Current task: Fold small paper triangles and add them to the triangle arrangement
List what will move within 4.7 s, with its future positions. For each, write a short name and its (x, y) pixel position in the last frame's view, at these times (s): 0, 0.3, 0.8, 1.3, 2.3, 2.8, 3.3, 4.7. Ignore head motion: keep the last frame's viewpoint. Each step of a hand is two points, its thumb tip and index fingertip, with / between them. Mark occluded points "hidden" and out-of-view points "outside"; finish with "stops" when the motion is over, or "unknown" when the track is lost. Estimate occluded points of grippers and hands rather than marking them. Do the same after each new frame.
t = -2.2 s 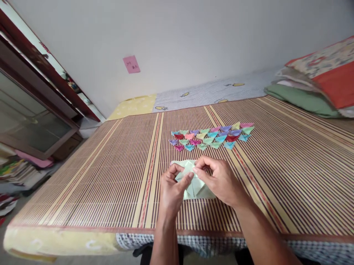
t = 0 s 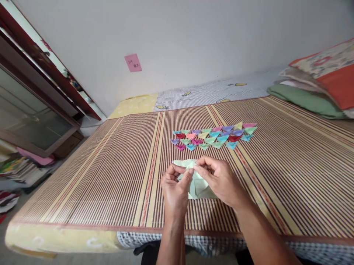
light green folded paper: (195, 180) (195, 180) (196, 180) (195, 179) (197, 177) (208, 170) (193, 175) (200, 181)
left hand: (193, 168)/(186, 175) (194, 168)/(187, 175) (194, 168)/(188, 175) (193, 167)/(188, 176) (194, 168)/(192, 178) (176, 163)/(187, 170) (201, 174)/(194, 181) (197, 169)/(193, 175)
right hand: (194, 166)/(196, 172) (194, 165)/(197, 175) (194, 164)/(196, 175) (194, 165)/(196, 174) (199, 161)/(202, 171) (213, 154)/(214, 164) (195, 167)/(198, 176) (200, 170)/(205, 178)

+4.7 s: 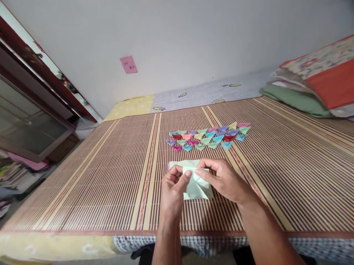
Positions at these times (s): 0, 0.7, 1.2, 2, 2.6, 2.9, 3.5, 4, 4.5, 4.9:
light green folded paper: (195, 181) (204, 183) (182, 161) (196, 159) (194, 162) (186, 168) (183, 168) (183, 170) stops
left hand: (192, 170)/(189, 176) (197, 176)/(194, 184) (174, 166)/(172, 171) (197, 171)/(191, 178) (187, 169)/(180, 160) (189, 174)/(183, 174) (187, 172)/(184, 174) (188, 174)/(186, 179) (190, 173)/(185, 184) (187, 176)/(182, 186)
right hand: (195, 171)/(200, 179) (201, 165)/(207, 172) (181, 169)/(181, 163) (196, 165)/(198, 163) (195, 167)/(199, 172) (189, 173)/(192, 178) (189, 168)/(195, 176) (189, 170)/(194, 178) (188, 169)/(193, 176) (187, 170)/(196, 179)

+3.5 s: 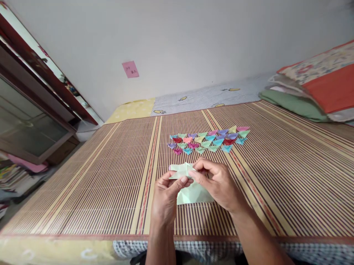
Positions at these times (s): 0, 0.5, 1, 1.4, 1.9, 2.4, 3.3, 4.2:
light green folded paper: (184, 172) (184, 174) (184, 174) (184, 176) (187, 169) (188, 171) (188, 173) (188, 181)
left hand: (188, 176)/(185, 178) (189, 178)/(187, 182) (191, 177)/(186, 187) (188, 180)/(183, 190) (182, 172)/(179, 177) (183, 173)/(181, 180) (185, 174)/(176, 172) (198, 184)/(192, 186)

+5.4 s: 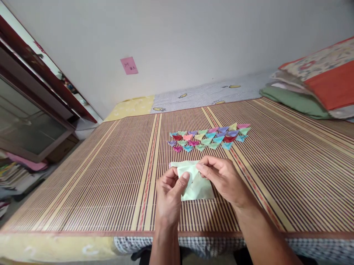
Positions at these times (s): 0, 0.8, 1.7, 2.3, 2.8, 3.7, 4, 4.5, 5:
light green folded paper: (190, 177) (192, 176) (194, 177) (175, 166) (187, 171) (191, 172) (194, 174) (192, 174) (188, 176)
left hand: (189, 173)/(188, 179) (185, 170)/(186, 177) (188, 171)/(187, 179) (174, 166)/(172, 173) (186, 170)/(183, 171) (181, 166)/(192, 173) (185, 167)/(196, 171) (185, 166)/(192, 169) (183, 164)/(189, 169)
right hand: (195, 166)/(201, 176) (190, 171)/(196, 176) (194, 164)/(202, 175) (189, 190)/(195, 194) (190, 171)/(191, 174) (191, 171)/(181, 171) (187, 171)/(181, 170) stops

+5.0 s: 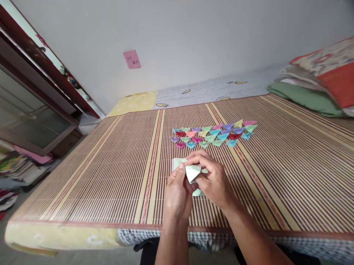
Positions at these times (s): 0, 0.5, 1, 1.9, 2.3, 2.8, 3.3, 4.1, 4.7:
light green folded paper: (192, 172) (187, 172) (181, 168) (183, 168) (184, 167) (188, 164) (186, 168) (185, 167) (183, 164)
left hand: (188, 160)/(194, 165) (187, 163)/(189, 160) (177, 160)/(178, 155) (179, 160)/(178, 154) (185, 164)/(181, 171) (186, 165)/(179, 165) (179, 164)/(177, 168) (180, 163)/(177, 169) (176, 161)/(177, 167)
right hand: (192, 168)/(185, 168) (195, 166)/(183, 164) (187, 164)/(189, 170) (184, 166)/(188, 171) (188, 167)/(191, 174) (191, 164)/(199, 174) (189, 167)/(197, 178) (187, 171)/(191, 176) (190, 162)/(193, 170)

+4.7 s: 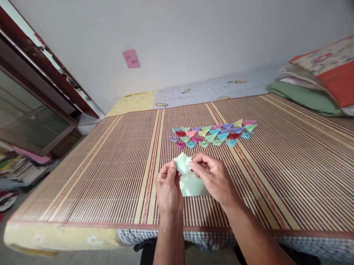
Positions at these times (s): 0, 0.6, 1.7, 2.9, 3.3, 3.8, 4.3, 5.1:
light green folded paper: (183, 163) (182, 165) (186, 165) (201, 169) (206, 231) hidden hidden hidden
left hand: (176, 161)/(177, 167) (181, 162)/(179, 167) (185, 162)/(188, 163) (206, 172)/(197, 166) (202, 223)/(182, 211) unknown
right hand: (190, 162)/(193, 170) (186, 166)/(191, 168) (192, 162)/(194, 169) (200, 156)/(202, 161) (207, 210)/(206, 212) unknown

